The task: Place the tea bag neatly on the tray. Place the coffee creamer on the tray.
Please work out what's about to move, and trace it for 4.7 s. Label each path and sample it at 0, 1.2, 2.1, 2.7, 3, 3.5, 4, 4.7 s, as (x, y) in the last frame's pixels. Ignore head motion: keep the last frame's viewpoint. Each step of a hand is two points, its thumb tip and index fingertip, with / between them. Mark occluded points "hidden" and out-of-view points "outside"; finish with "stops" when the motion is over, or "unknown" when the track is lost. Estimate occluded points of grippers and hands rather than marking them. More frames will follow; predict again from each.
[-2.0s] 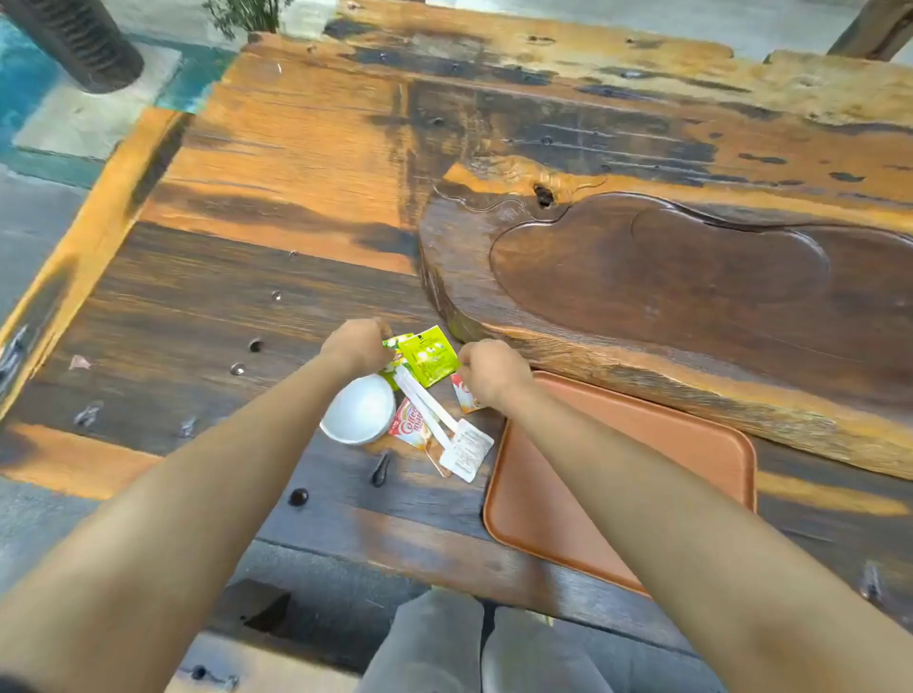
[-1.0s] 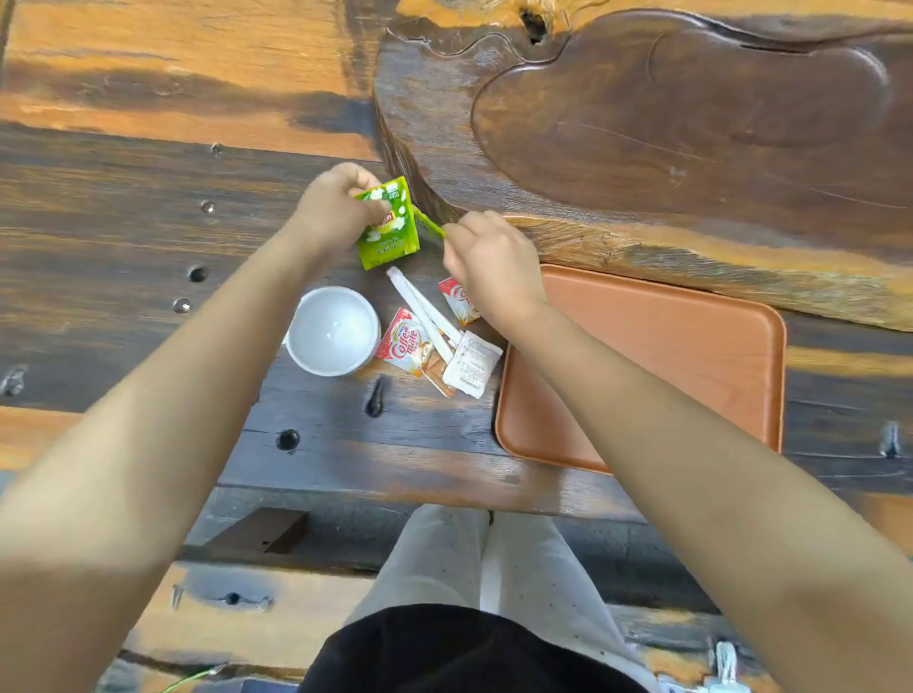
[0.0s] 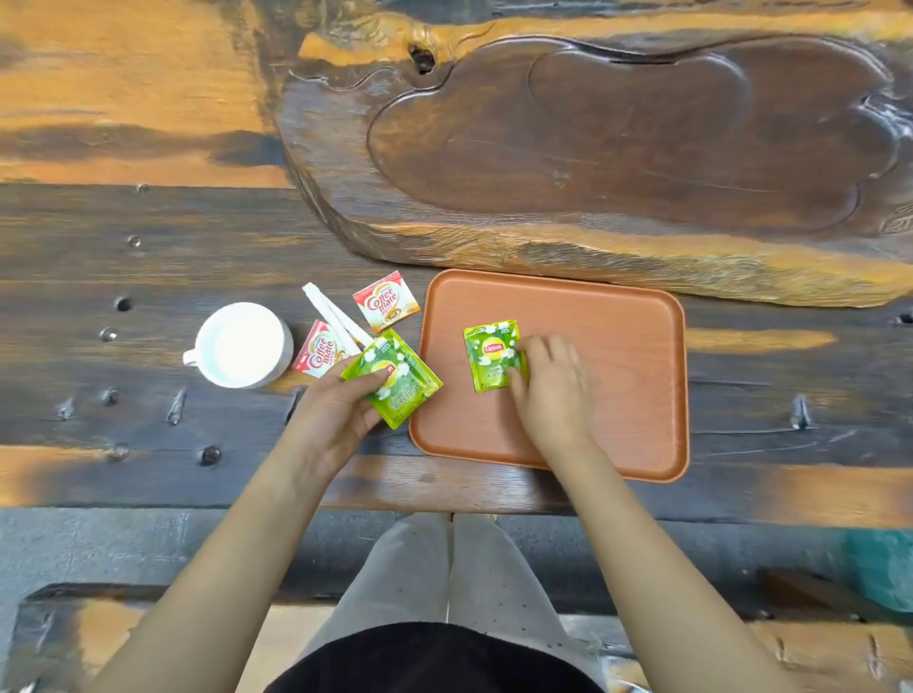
green Lipton tea bag: (394, 377) (462, 327) (517, 324) (519, 315) (516, 306) (516, 304) (507, 305) (526, 315)
green Lipton tea bag: (494, 354) (496, 300) (474, 306) stops
left hand: (391, 374)/(396, 350) (452, 313)/(461, 308) (463, 335)/(468, 307) (459, 337)/(465, 310) (460, 336)/(466, 310) (462, 334)/(468, 304) (445, 329)/(456, 304) (333, 388)/(316, 364)
right hand: (512, 370)/(522, 349) (476, 335)/(482, 325) (535, 329)/(536, 329) (543, 318)/(568, 309) (502, 334)/(500, 307) (501, 328)/(509, 302) (494, 316)/(499, 295) (398, 314)/(386, 307)

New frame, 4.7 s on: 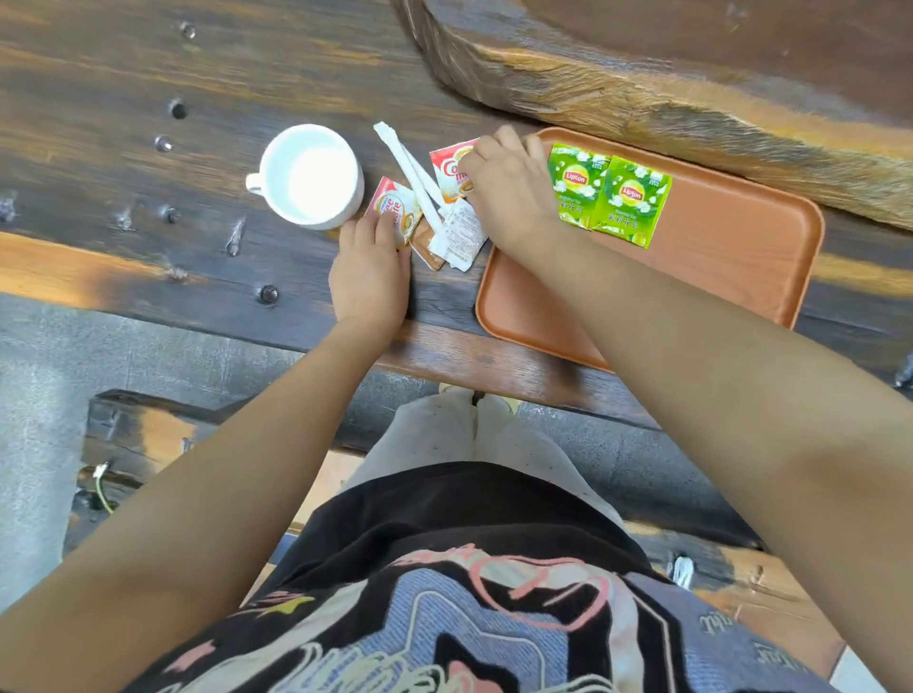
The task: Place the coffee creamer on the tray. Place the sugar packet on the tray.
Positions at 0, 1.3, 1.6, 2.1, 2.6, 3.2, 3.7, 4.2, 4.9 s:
red and white Coffee-mate creamer packet: (455, 169) (550, 260) (547, 260) (553, 260) (560, 261) (567, 262) (564, 257) (559, 252) (559, 252)
red and white Coffee-mate creamer packet: (394, 207) (412, 196) (443, 196) (508, 219) (583, 258) (631, 274) (621, 273) (603, 269) (615, 273)
white paper-wrapped stirring stick: (421, 173) (421, 173) (421, 173) (421, 173) (421, 173) (421, 173) (421, 173) (421, 173) (399, 162)
left hand: (400, 245)/(384, 217) (373, 213)/(404, 197) (401, 208)/(435, 191) (462, 215)/(493, 209) (550, 242)/(558, 219) (537, 272)/(548, 241) (542, 279)/(556, 257) (502, 243)/(508, 227) (437, 220)/(427, 229)
right hand: (484, 173)/(469, 163) (555, 293)/(547, 262) (557, 290)/(545, 256) (560, 261)/(560, 238) (603, 260)/(598, 224) (643, 285)/(657, 277) (644, 283)/(650, 282) (621, 240)/(628, 241) (456, 233)/(465, 189)

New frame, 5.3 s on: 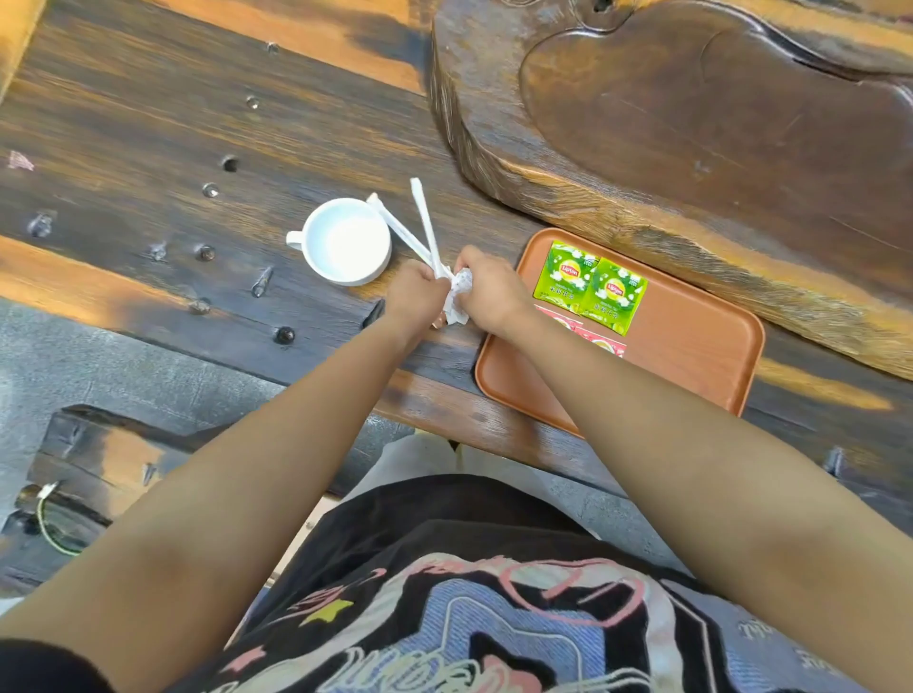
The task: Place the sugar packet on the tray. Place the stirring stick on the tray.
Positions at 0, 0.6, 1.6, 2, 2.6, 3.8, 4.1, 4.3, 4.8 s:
brown and white sugar packet: (458, 294) (527, 302) (521, 385) stops
brown and white sugar packet: hidden (470, 305) (435, 348) (486, 365) (599, 399) (565, 405) (564, 405) (565, 404) (591, 419)
white paper-wrapped stirring stick: (427, 229) (448, 257) (415, 322) (471, 328) (469, 338) (486, 367) (497, 370) (515, 372) (759, 418)
white paper-wrapped stirring stick: (407, 236) (425, 238) (413, 304) (444, 294) (446, 308) (451, 328) (457, 327) (470, 324) (639, 337)
left hand: (443, 281)/(439, 281) (475, 259)/(487, 273) (436, 301)/(447, 314) (491, 322)/(508, 326) (470, 325)/(487, 334) (463, 349)/(476, 358) (471, 350)/(483, 356) (478, 342)/(494, 355) (633, 358)/(645, 385)
right hand: (463, 294)/(458, 273) (529, 299)/(534, 287) (533, 394)/(521, 380) (518, 365)/(515, 355) (610, 393)/(610, 381) (571, 391)/(558, 372) (575, 400)/(565, 376) (572, 405)/(560, 391) (639, 350)/(643, 370)

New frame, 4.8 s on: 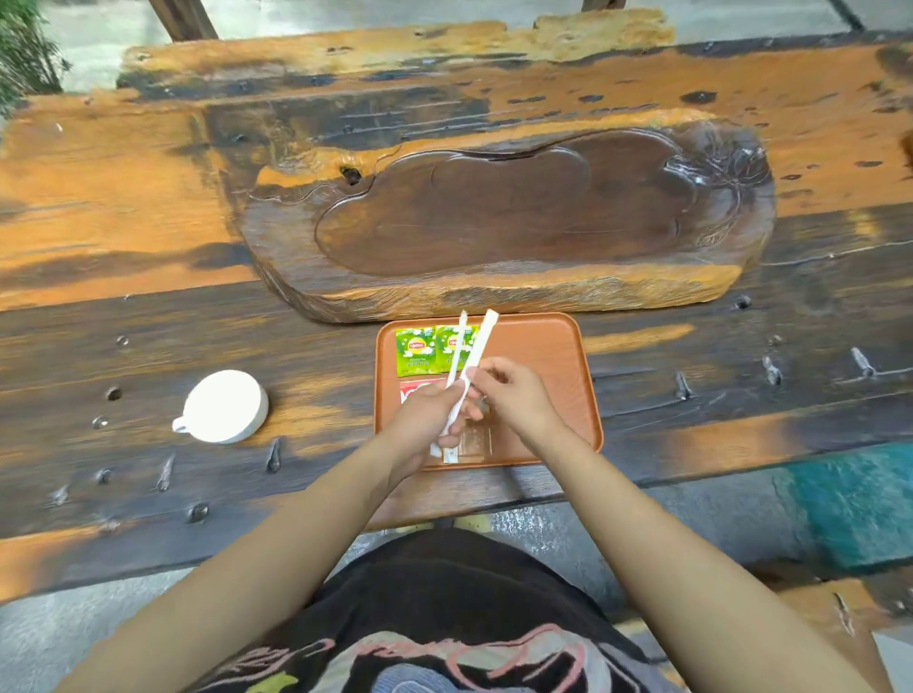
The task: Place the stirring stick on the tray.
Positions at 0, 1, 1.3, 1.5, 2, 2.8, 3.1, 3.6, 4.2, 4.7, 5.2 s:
white paper-wrapped stirring stick: (469, 369) (539, 392) (532, 394) (531, 392) (535, 397) (576, 393) stops
white paper-wrapped stirring stick: (455, 364) (421, 369) (425, 376) (427, 382) (442, 395) (473, 389) (528, 383) (551, 392) (552, 390) (555, 209) (555, 209)
left hand: (462, 381)/(480, 396) (431, 363)/(447, 365) (433, 369)/(453, 368) (436, 373)/(454, 371) (452, 385)/(461, 381) (484, 389)/(490, 383) (443, 380)/(443, 371) (380, 416)/(372, 401) (373, 419)/(380, 401) (372, 419)/(377, 402) (377, 423)/(384, 405)
right hand: (465, 374)/(468, 385) (521, 392)/(521, 396) (531, 395)/(523, 396) (533, 396)/(528, 392) (525, 390)/(534, 391) (484, 409)/(488, 410) (535, 403)/(537, 403) (565, 403)/(569, 401) (565, 406)/(571, 393) (578, 392)/(582, 388) (601, 411)/(603, 417)

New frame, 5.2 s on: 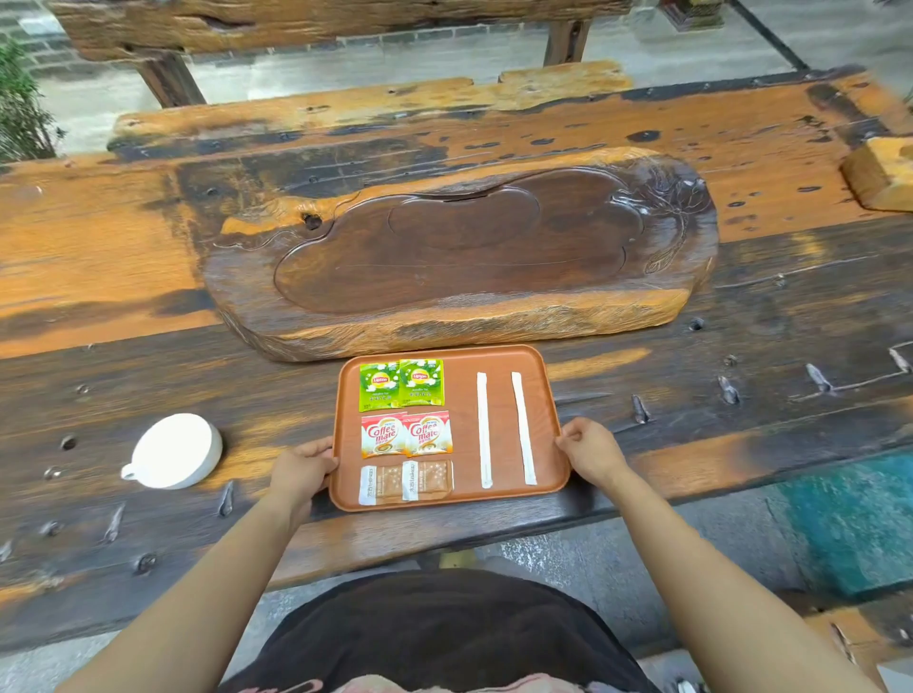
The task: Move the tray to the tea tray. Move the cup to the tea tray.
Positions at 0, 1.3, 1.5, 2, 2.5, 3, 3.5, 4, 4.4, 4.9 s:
orange-brown plastic tray: (448, 427) (439, 266) (441, 257) (449, 246) stops
white cup: (177, 451) (177, 451) (177, 451) (177, 451) (177, 451) (177, 451) (177, 451) (183, 452) (190, 435) (237, 315)
left hand: (331, 460)/(341, 442) (333, 299)/(338, 289) (341, 289)/(347, 278) (355, 277)/(357, 264) (355, 280)/(354, 269) (301, 381)/(303, 372) (177, 510)/(138, 511) (139, 476)/(159, 473) (165, 476)/(172, 480) (200, 335)/(208, 343)
right hand: (558, 438)/(560, 445) (540, 270)/(540, 275) (541, 259)/(540, 266) (547, 247)/(546, 253) (545, 254)/(550, 252) (405, 329)/(396, 328) (334, 435)/(340, 395) stops

